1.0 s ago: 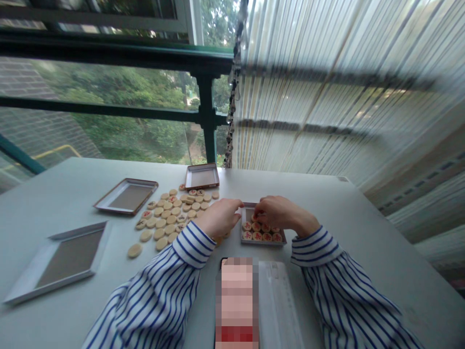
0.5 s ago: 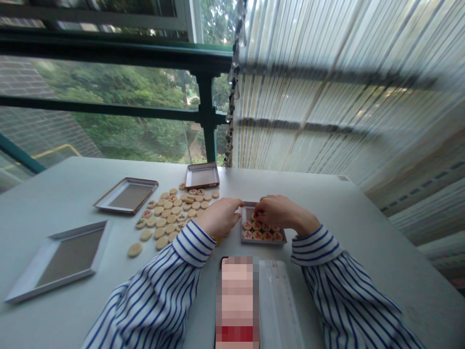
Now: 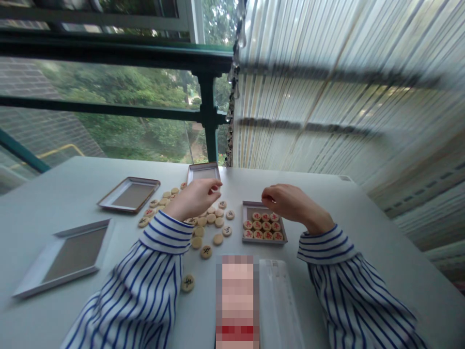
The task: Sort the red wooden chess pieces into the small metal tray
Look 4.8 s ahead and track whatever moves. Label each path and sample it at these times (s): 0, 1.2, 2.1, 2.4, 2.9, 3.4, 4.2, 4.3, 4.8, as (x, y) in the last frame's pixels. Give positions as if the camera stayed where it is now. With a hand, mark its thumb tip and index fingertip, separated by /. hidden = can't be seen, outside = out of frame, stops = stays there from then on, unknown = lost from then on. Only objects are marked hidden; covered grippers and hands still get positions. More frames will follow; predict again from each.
left hand: (221, 194)/(223, 188) (170, 183)/(174, 178) (165, 184)/(168, 178) (171, 188)/(174, 181) (175, 194)/(182, 187) (176, 193)/(183, 185) (182, 186)/(187, 187) (181, 186)/(186, 185) (176, 186)/(182, 183)
right hand: (266, 199)/(266, 203) (214, 184)/(216, 183) (226, 184)/(231, 188) (224, 185)/(229, 185) (193, 201)/(193, 197) (194, 198)/(196, 199) (180, 189)/(182, 189) (181, 191)/(183, 188) (193, 194)/(191, 190)

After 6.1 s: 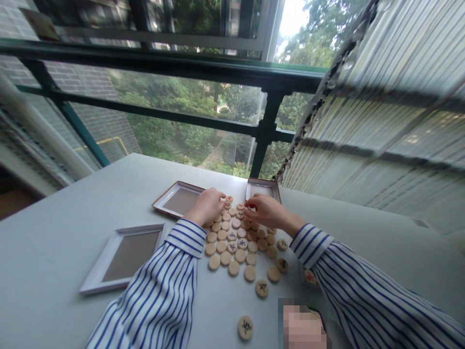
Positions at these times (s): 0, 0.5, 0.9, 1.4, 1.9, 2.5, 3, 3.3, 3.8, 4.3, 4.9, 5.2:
left hand: (226, 201)/(225, 199) (216, 186)/(214, 181) (243, 216)/(243, 212) (245, 214)/(245, 210) (251, 207)/(248, 205) (242, 207)/(239, 203) (229, 208)/(229, 202) (214, 204)/(215, 198) (218, 207)/(218, 199) (225, 209)/(224, 202) (231, 212)/(232, 206) (232, 213)/(233, 206)
right hand: (245, 212)/(246, 210) (274, 219)/(268, 217) (271, 219)/(267, 214) (265, 217)/(264, 217) (268, 210)/(267, 218) (271, 212)/(265, 209) (270, 215)/(264, 212) (268, 217)/(261, 212) (267, 218)/(265, 219) (266, 218)/(264, 213) (259, 220)/(255, 221) (260, 211)/(255, 213)

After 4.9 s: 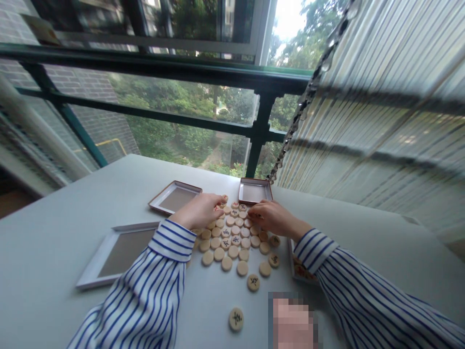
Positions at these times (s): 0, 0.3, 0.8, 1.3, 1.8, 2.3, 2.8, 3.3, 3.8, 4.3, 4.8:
round wooden chess piece, red character: (250, 213) (253, 207) (253, 206) (252, 207) (258, 211) (275, 226) (306, 226) (302, 226) stops
left hand: (225, 209)/(227, 204) (226, 210)/(227, 204) (226, 209)/(227, 203) (243, 213)/(244, 204) (260, 218)/(259, 215) (282, 232)/(279, 227) (308, 229)/(302, 224) (311, 236)/(309, 225) (305, 233)/(303, 218) (304, 226)/(301, 217) (306, 225)/(305, 222)
right hand: (253, 218)/(249, 219) (254, 208)/(249, 210) (257, 208)/(249, 209) (253, 208)/(249, 206) (263, 213)/(260, 213) (305, 224)/(297, 223) (320, 231)/(309, 228) (311, 228)/(301, 227) (311, 227)/(305, 223) (312, 231)/(299, 217) (310, 232)/(301, 221)

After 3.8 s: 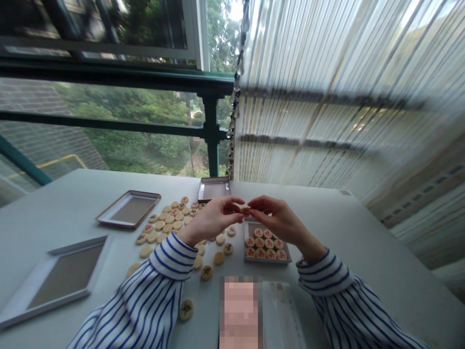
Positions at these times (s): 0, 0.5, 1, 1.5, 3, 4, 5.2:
round wooden chess piece, red character: (246, 210) (245, 208) (245, 209) (246, 210) (249, 229) stops
left hand: (245, 217)/(247, 205) (244, 211)/(244, 204) (245, 210)/(249, 208) (246, 212)/(252, 210) (239, 218)/(240, 216) (239, 217)/(240, 215) (222, 203)/(224, 200)
right hand: (249, 211)/(247, 209) (249, 214)/(242, 204) (249, 216)/(243, 208) (248, 220)/(243, 212) (249, 229)/(250, 227) (254, 232)/(250, 235) (259, 215)/(257, 217)

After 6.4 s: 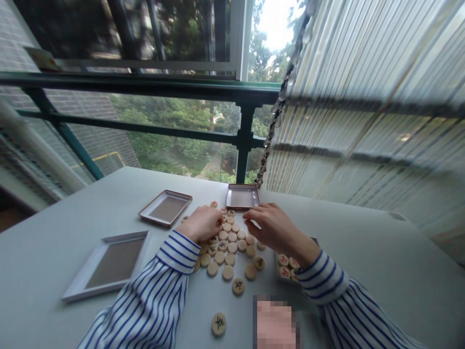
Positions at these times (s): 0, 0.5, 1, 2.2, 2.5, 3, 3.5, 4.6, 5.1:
round wooden chess piece, red character: hidden hidden hidden hidden (213, 206) (211, 207) (213, 207) (228, 209) (233, 210)
left hand: (219, 225)/(220, 228) (222, 215)/(225, 216) (223, 211)/(227, 212) (219, 205)/(219, 203) (213, 208)/(214, 206) (212, 209)/(215, 204) (213, 210)/(217, 204) (230, 214)/(231, 210) (234, 215)/(233, 212)
right hand: (248, 223)/(246, 224) (248, 222)/(245, 222) (246, 223)/(243, 222) (224, 220)/(223, 216) (221, 226)/(221, 223) (218, 228)/(223, 226) (232, 221)/(231, 220) (230, 209)/(228, 212) (234, 209)/(233, 212)

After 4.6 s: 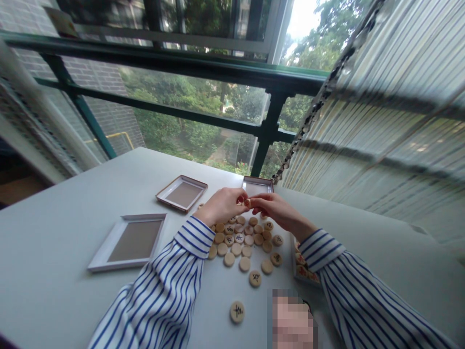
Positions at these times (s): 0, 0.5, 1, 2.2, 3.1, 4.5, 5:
round wooden chess piece, red character: (247, 202) (253, 203) (270, 212) (302, 219) (301, 219) (301, 223) (300, 223)
left hand: (249, 206)/(249, 203) (254, 208)/(252, 205) (271, 220)/(270, 215) (306, 228)/(303, 219) (304, 227)/(300, 217) (303, 231)/(300, 221) (299, 224)/(298, 216)
right hand: (250, 202)/(246, 204) (255, 202)/(252, 205) (274, 213)/(269, 213) (310, 222)/(303, 219) (307, 223)/(301, 220) (306, 225)/(300, 224) (306, 227)/(298, 220)

